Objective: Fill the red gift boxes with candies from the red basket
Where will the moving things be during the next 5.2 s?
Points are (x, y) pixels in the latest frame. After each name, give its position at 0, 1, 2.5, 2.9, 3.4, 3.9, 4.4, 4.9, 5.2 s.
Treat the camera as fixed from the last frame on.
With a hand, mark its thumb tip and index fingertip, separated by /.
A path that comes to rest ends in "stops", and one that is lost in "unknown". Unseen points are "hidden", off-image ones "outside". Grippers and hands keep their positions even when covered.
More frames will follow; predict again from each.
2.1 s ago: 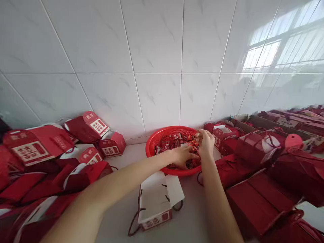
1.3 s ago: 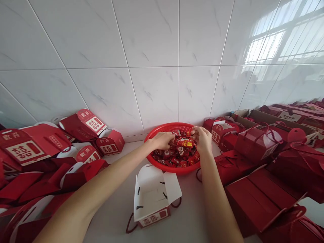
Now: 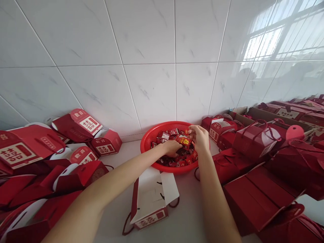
handful of wrapped candies: (190, 133) (189, 136) (178, 137) (178, 137) (186, 133) (186, 134) stops
small brown and white wrapped candy: hidden hidden (168, 133) (172, 135) (184, 129) (184, 130) stops
left hand: (178, 156)/(179, 152) (176, 146)/(176, 145) (166, 133)/(170, 130) (172, 141)/(173, 127) (173, 155)/(177, 153) (169, 157)/(173, 155) (168, 155)/(172, 156) (170, 137)/(167, 135) (169, 142)/(168, 136)
right hand: (190, 126)/(191, 129) (188, 128)/(187, 130) (175, 138)/(175, 135) (171, 137)/(174, 134) (183, 131)/(185, 129) (184, 132)/(186, 130) (184, 132)/(186, 130) (182, 134)/(185, 132) (182, 133)/(183, 132)

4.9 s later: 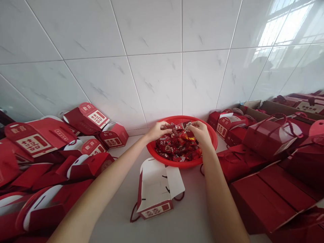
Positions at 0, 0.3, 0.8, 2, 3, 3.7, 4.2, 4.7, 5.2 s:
handful of wrapped candies: (190, 130) (191, 130) (190, 129) (189, 130) (191, 128) (189, 129) (192, 127) (190, 128) (184, 125)
red candy packet: hidden hidden hidden hidden (178, 129) (175, 131) (177, 129) (175, 121) (178, 120)
left hand: (175, 131)/(172, 129) (174, 136)/(173, 130) (173, 129)/(172, 128) (170, 150)/(170, 149) (172, 138)/(177, 136) (175, 136)/(172, 128) (173, 130)/(173, 128) (174, 124)/(172, 123) (179, 123)/(177, 121)
right hand: (188, 128)/(190, 126) (188, 127)/(188, 126) (188, 129)/(188, 131) (184, 129)/(187, 128) (186, 128)/(189, 128) (180, 129)/(186, 128) (183, 127)/(187, 125) (182, 124)/(188, 124) (183, 119)/(184, 120)

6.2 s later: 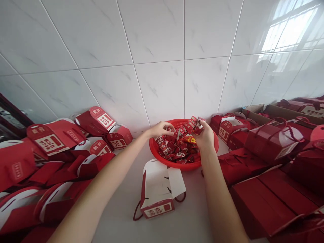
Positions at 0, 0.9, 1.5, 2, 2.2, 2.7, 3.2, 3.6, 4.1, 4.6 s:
left hand: (175, 134)/(174, 132) (167, 151)/(169, 147) (175, 153)/(179, 147) (175, 153)/(176, 152) (176, 147)/(176, 145) (183, 153)/(187, 145) (168, 145)/(171, 142) (181, 155)/(187, 151) (179, 156)/(182, 156) (173, 146)/(177, 140)

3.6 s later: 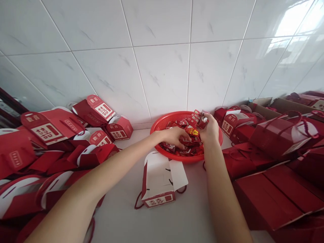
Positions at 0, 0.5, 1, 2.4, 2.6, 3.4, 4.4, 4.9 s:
left hand: (182, 147)/(189, 144) (180, 149)/(184, 149) (175, 138)/(179, 132) (176, 143)/(172, 141) (179, 136)/(168, 134) (182, 148)/(179, 149) (176, 147)/(180, 147) (167, 134)/(174, 132)

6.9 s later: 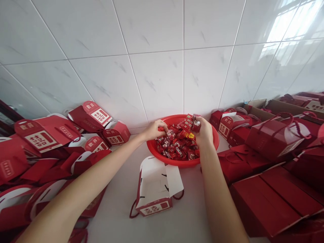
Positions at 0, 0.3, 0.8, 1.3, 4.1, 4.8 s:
left hand: (165, 134)/(167, 133) (165, 131)/(166, 132) (168, 134)/(174, 136) (182, 151)/(182, 146) (191, 141)/(188, 142) (171, 139)/(177, 137)

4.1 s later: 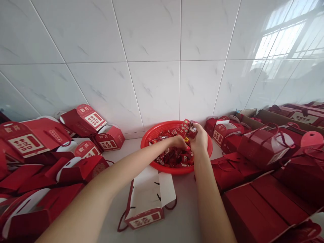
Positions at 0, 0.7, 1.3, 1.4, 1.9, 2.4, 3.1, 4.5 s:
left hand: (186, 148)/(183, 149) (166, 146)/(172, 144) (172, 141)/(174, 142) (174, 145)/(175, 144) (175, 147)/(178, 148) (167, 138)/(171, 137) (165, 140)/(171, 135) (167, 135)/(164, 138)
right hand: (193, 124)/(193, 125) (196, 124)/(196, 124) (197, 125)/(198, 125) (197, 125)/(198, 125) (196, 123)/(196, 123) (201, 124)/(202, 122) (199, 126)/(201, 124) (198, 125)/(199, 123)

